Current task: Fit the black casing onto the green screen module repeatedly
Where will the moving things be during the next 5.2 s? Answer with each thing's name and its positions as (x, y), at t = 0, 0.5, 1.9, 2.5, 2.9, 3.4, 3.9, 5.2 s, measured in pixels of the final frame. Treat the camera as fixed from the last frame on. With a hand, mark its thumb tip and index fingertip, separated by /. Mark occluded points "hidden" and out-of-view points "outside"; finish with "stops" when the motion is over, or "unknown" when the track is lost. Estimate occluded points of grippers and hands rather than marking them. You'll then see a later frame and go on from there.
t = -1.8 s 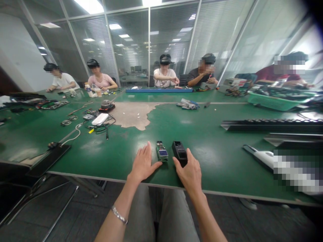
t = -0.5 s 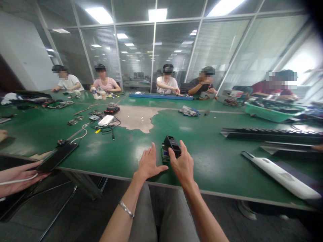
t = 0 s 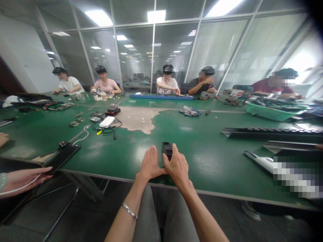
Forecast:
black plastic casing: (168, 152) (168, 152) (184, 147) (190, 155) (190, 155) (189, 156) (172, 149) (168, 151)
right hand: (166, 154)/(175, 144) (166, 156)/(173, 150) (182, 148)/(196, 140) (188, 158)/(202, 151) (186, 159)/(203, 151) (188, 158)/(201, 150) (172, 151)/(184, 141) (168, 156)/(178, 144)

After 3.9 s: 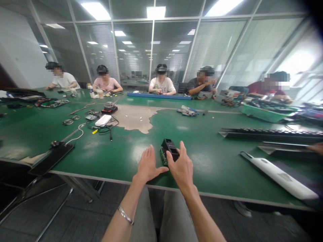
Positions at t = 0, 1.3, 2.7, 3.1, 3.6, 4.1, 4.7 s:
black plastic casing: (170, 150) (167, 152) (177, 148) (183, 157) (183, 157) (184, 157) (168, 150)
left hand: (167, 169)/(153, 147) (165, 170)/(155, 149) (168, 169)/(157, 150) (168, 167)/(158, 152) (167, 166)/(158, 152) (170, 169)/(158, 150) (168, 176)/(156, 149)
right hand: (170, 152)/(182, 142) (167, 157)/(176, 145) (176, 150)/(191, 141) (183, 159)/(197, 151) (180, 161)/(196, 152) (183, 161)/(197, 153) (167, 152)/(180, 142)

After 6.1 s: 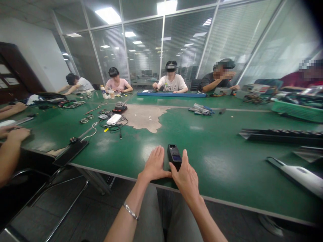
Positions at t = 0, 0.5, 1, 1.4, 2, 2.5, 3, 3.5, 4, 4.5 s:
black plastic casing: (175, 155) (173, 152) (174, 153) (175, 154) (175, 153) (176, 152) (193, 148) (195, 157) stops
left hand: (174, 176)/(164, 148) (174, 174)/(163, 147) (172, 172)/(160, 145) (172, 171)/(161, 145) (171, 169)/(165, 152) (171, 169)/(165, 152) (176, 169)/(167, 151) (175, 165)/(167, 149) stops
right hand: (173, 162)/(185, 150) (168, 157)/(187, 147) (169, 157)/(183, 148) (168, 157)/(187, 147) (171, 156)/(187, 148) (171, 156)/(188, 147) (189, 152)/(210, 145) (190, 160)/(211, 153) (191, 160)/(213, 152) (194, 160)/(210, 153)

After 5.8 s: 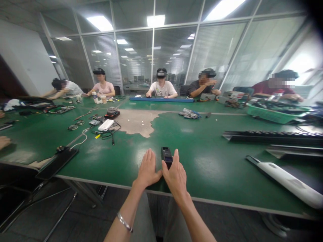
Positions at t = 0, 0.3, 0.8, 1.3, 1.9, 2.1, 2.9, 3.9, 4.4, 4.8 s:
black plastic casing: (167, 157) (167, 158) (167, 157) (172, 149) (186, 160) (186, 159) (185, 160) (166, 153) (166, 157) (167, 157)
right hand: (166, 161)/(178, 150) (165, 163)/(177, 152) (163, 162)/(178, 151) (171, 154)/(185, 144) (184, 164)/(198, 156) (182, 164)/(196, 156) (182, 165)/(196, 157) (164, 157)/(176, 147) (164, 161)/(176, 151) (164, 160)/(175, 152)

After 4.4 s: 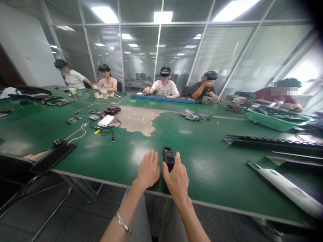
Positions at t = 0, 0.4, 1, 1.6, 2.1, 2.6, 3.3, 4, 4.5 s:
black plastic casing: (169, 157) (169, 157) (184, 153) (185, 161) (185, 160) (179, 154) (169, 157) stops
left hand: (158, 166)/(157, 154) (161, 167)/(159, 155) (165, 168)/(160, 156) unknown
right hand: (166, 162)/(179, 152) (166, 161)/(177, 153) (181, 157)/(195, 149) (181, 165)/(197, 156) (182, 165)/(196, 156) (179, 159)/(194, 151) (168, 158)/(180, 148) (165, 163)/(180, 154) (165, 161)/(175, 154)

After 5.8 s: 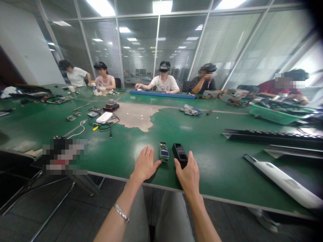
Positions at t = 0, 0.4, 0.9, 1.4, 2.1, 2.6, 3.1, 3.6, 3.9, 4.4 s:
black plastic casing: (180, 155) (180, 155) (166, 148) (163, 152) (163, 151) (178, 146) (182, 154) (180, 155) (179, 152) (165, 148)
right hand: (177, 159)/(190, 151) (178, 158)/(188, 150) (165, 150)/(174, 142) (161, 156)/(170, 147) (160, 154)/(171, 144) (176, 149)/(190, 141) (181, 158)/(192, 150) (176, 160)/(189, 151) (176, 156)/(188, 148) (162, 151)/(173, 141)

